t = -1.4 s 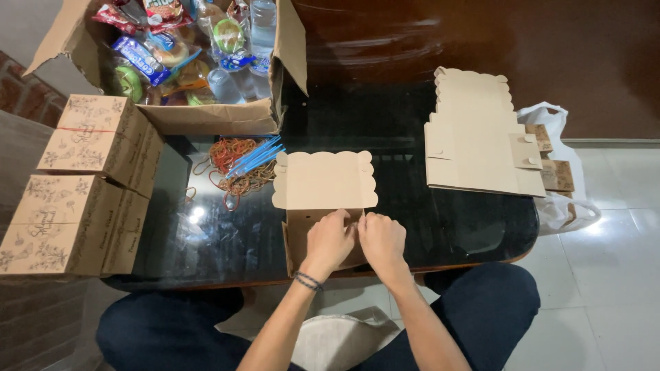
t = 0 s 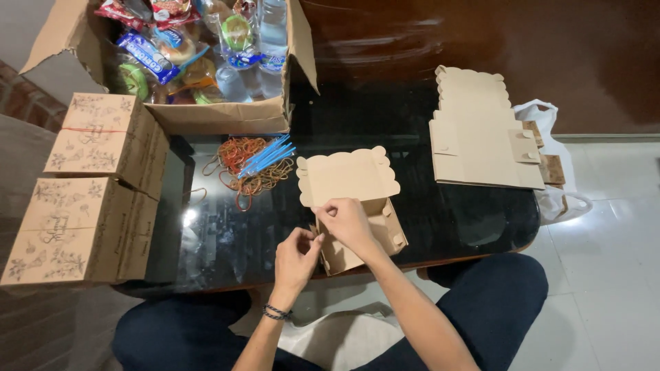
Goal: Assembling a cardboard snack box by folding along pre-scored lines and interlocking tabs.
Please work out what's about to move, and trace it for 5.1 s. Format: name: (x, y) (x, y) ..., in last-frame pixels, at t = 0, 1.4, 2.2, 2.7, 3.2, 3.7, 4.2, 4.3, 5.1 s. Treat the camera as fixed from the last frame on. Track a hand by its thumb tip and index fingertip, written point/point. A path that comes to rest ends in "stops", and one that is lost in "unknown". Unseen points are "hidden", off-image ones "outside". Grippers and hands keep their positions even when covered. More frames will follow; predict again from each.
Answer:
right hand: (317, 208)/(317, 213) (320, 226)/(316, 227) (319, 228)/(316, 229) (324, 224)/(318, 231) (321, 228)/(316, 233) stops

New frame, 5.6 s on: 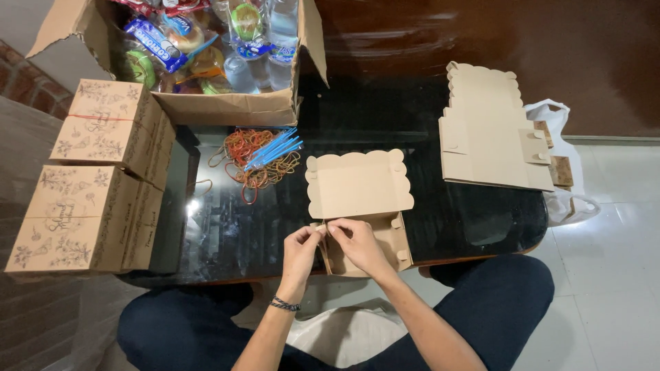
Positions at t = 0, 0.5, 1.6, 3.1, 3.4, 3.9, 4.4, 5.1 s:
cardboard snack box with scalloped lid: (362, 214) (362, 213) (356, 216) (344, 212) (349, 213) (352, 228) stops
left hand: (325, 231)/(325, 239) (316, 229)/(318, 231) (319, 228)/(314, 243) (310, 189)/(304, 172) (312, 190)/(307, 159) (297, 197)/(306, 198) (303, 198)/(286, 172) (299, 200)/(293, 175)
right hand: (329, 227)/(321, 226) (329, 227)/(324, 227) (334, 234)/(332, 232) (391, 186)/(392, 171) (382, 184)/(386, 155) (391, 188)/(385, 193) (399, 208)/(391, 175) (309, 198)/(314, 199)

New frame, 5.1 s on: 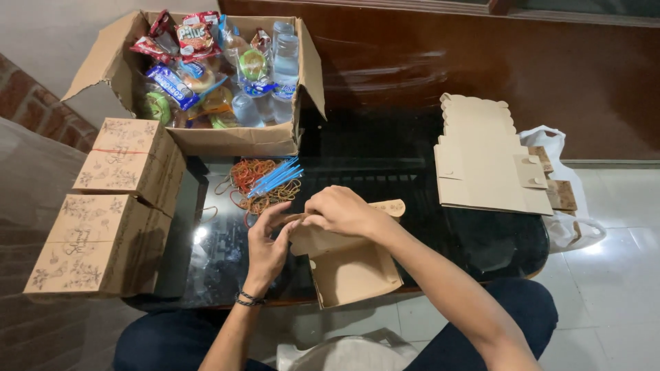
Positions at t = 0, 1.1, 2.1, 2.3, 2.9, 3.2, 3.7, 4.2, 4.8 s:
cardboard snack box with scalloped lid: (349, 251) (339, 256) (337, 245) (336, 243) (341, 242) stops
left hand: (296, 223)/(290, 200) (286, 222)/(285, 194) (285, 224)/(287, 207) (283, 223)/(284, 212) (281, 227)/(292, 216) (279, 227)/(290, 212) (281, 225)/(291, 213) (292, 223)/(294, 225) (297, 229)/(296, 228)
right hand: (306, 221)/(311, 222) (360, 215)/(363, 220) (389, 205)/(407, 183) (342, 240)/(348, 234) (283, 221)/(289, 222) (292, 228)/(299, 220) (304, 224)/(301, 220) (304, 227)/(307, 229) (299, 233)/(303, 233)

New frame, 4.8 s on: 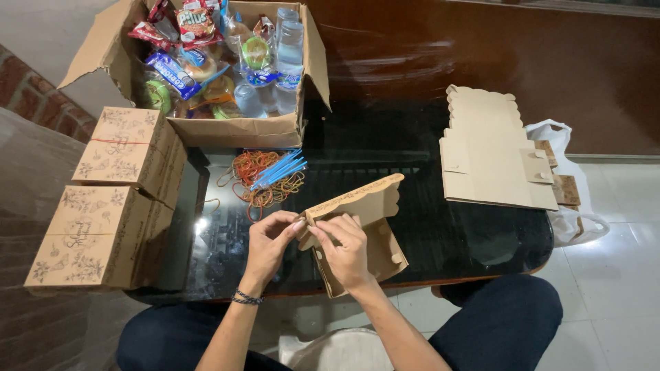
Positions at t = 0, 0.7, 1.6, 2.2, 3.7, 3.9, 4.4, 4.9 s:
left hand: (305, 223)/(303, 222) (312, 226)/(310, 221) (313, 227)/(313, 222) (312, 226)/(313, 227) (313, 224)/(318, 226) (315, 224)/(318, 228) (314, 223)/(316, 230) (316, 227)/(320, 224)
right hand: (308, 226)/(312, 227) (312, 228)/(317, 233) (318, 230)/(319, 230) stops

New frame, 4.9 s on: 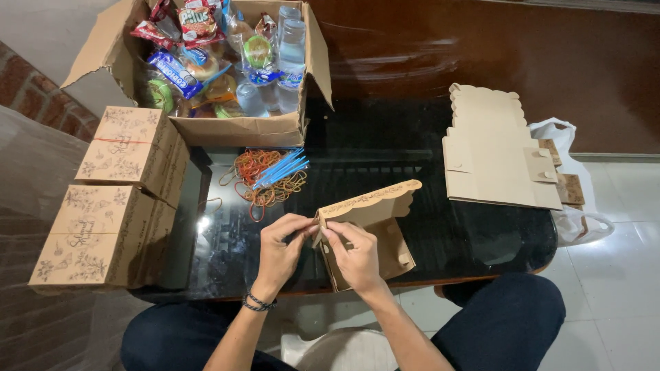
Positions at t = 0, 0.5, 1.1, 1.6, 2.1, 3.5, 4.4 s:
cardboard snack box with scalloped lid: (366, 233) (370, 238) (371, 229) (371, 229) (371, 226) (369, 231) (341, 230)
left hand: (318, 227)/(322, 224) (318, 226)/(323, 225) (322, 226)/(326, 224) (311, 227)/(324, 218) (321, 237)/(326, 222) (319, 226)/(315, 202) (287, 211)/(285, 188)
right hand: (322, 228)/(321, 226) (327, 230)/(330, 231) (328, 229)/(330, 229) (331, 228)/(329, 222) (331, 225)/(328, 222) (326, 218)/(322, 222) (392, 209)/(396, 179)

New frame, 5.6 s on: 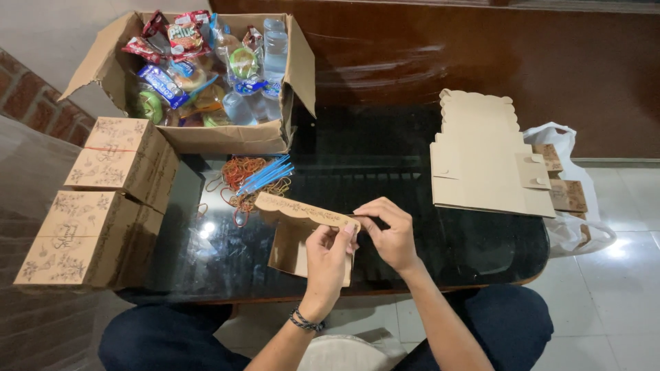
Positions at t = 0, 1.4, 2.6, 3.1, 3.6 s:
cardboard snack box with scalloped lid: (309, 239) (308, 230) (310, 222) (316, 219) (316, 221)
left hand: (351, 223)/(354, 239) (351, 218)/(351, 217) (348, 221)/(343, 202) (353, 235)/(349, 202) (354, 236)/(353, 208)

